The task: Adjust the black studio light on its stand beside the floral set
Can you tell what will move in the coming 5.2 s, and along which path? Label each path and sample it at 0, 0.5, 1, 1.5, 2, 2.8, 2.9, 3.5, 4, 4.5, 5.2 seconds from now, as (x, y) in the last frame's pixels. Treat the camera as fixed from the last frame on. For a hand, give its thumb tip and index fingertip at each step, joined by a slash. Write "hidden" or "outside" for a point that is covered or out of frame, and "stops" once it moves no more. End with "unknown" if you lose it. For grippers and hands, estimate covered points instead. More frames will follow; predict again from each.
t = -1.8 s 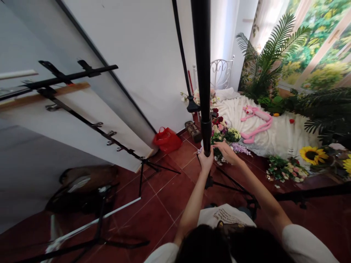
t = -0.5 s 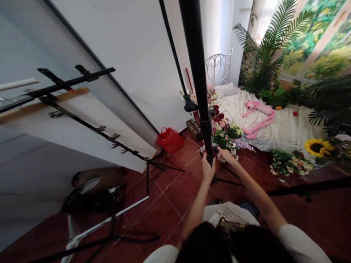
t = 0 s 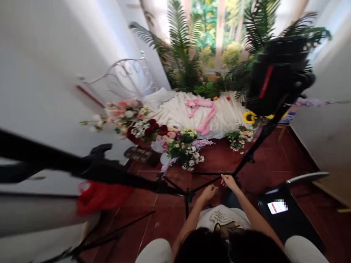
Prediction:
black studio light with large reflector on stand: (101, 169) (101, 169) (101, 169) (101, 169) (101, 169) (101, 169) (101, 169) (120, 155) (125, 158) (126, 159) (115, 160)
black red-striped studio light on stand: (282, 91) (269, 94) (272, 94) (269, 100) (267, 108) (263, 121) (263, 122) (248, 133) stops
left hand: (218, 187)/(218, 191) (257, 153)/(255, 150) stops
right hand: (220, 174)/(222, 183) (256, 159)/(254, 164) (255, 159)/(255, 162) (259, 143)/(272, 131) unknown

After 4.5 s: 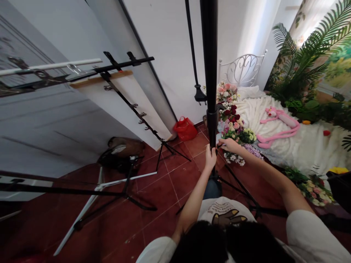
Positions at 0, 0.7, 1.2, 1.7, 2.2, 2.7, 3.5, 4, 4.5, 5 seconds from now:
black studio light with large reflector on stand: (212, 121) (212, 117) (211, 102) (210, 104) (210, 104) (213, 144) stops
black red-striped studio light on stand: (341, 194) (341, 194) (341, 194) (341, 194) (341, 194) (341, 194) outside outside hidden outside
left hand: (213, 147)/(215, 146) (213, 147)/(214, 144) (217, 154)/(212, 147) (217, 152)/(213, 148) (217, 152)/(212, 148) (254, 175)/(253, 176) (313, 211)/(314, 221) unknown
right hand: (221, 148)/(218, 146) (202, 120)/(208, 110) (206, 145)/(210, 138) (221, 142)/(218, 142) (215, 139)/(218, 138) (272, 187)/(264, 186) (318, 230)/(306, 230) (314, 214)/(318, 216) outside outside

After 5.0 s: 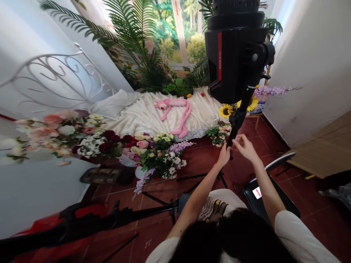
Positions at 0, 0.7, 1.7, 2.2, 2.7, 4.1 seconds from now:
black studio light with large reflector on stand: (90, 223) (90, 223) (90, 223) outside outside outside
black red-striped studio light on stand: (242, 72) (244, 74) (194, 182) stops
left hand: (229, 146)/(231, 146) (229, 146)/(230, 147) (165, 196)/(169, 197) (122, 219)/(114, 221) (120, 215)/(111, 218) unknown
right hand: (233, 142)/(234, 139) (231, 159)/(236, 161) (185, 171)/(183, 175) (111, 209)/(121, 201) (123, 203)/(115, 205) (73, 239)/(89, 232)

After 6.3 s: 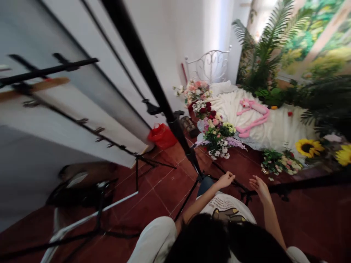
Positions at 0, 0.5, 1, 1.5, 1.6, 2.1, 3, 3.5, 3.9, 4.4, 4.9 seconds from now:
black red-striped studio light on stand: (326, 181) outside outside outside outside (340, 149) (333, 155) (340, 158) (343, 159) (345, 160) (304, 160)
right hand: (254, 176)/(254, 176) (282, 196)/(277, 192) (285, 197)/(284, 200) (337, 170)/outside (342, 161)/outside (304, 173)/(319, 172) (289, 199)/(285, 201) (288, 203)/(291, 213) (288, 200)/(288, 202) (275, 197)/(278, 199) (230, 159)/(228, 162)

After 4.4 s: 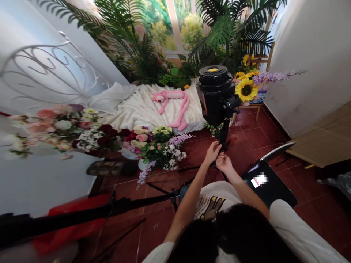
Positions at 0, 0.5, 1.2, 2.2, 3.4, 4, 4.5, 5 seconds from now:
black studio light with large reflector on stand: (101, 211) (101, 211) (21, 207) (14, 208) outside outside outside (96, 209)
black red-striped studio light on stand: (221, 102) (208, 118) stops
left hand: (221, 146)/(220, 143) (147, 199)/(147, 204) (91, 213)/(102, 201) (89, 214)/(102, 203) (116, 198)/(89, 208) (107, 201)/(103, 203) (109, 199)/(103, 203) (170, 187)/(168, 188)
right hand: (221, 154)/(223, 154) (168, 165)/(169, 169) unknown

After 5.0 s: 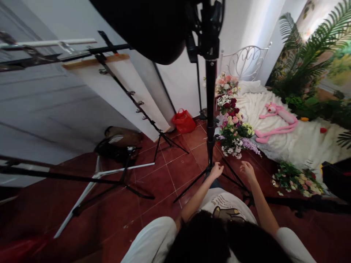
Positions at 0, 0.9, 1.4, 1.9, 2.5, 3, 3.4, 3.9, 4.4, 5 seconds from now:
black red-striped studio light on stand: (338, 183) outside outside outside outside outside outside outside outside outside
left hand: (224, 166)/(222, 164) (313, 201)/(309, 207) (311, 203)/(309, 208) unknown
right hand: (241, 161)/(242, 163) (302, 216)/(298, 222) (295, 216)/(301, 225) (307, 200)/(312, 201) outside (302, 216)/(300, 221) (296, 212)/(299, 220) (288, 213)/(294, 217) (256, 166)/(257, 168) (215, 136)/(216, 137)

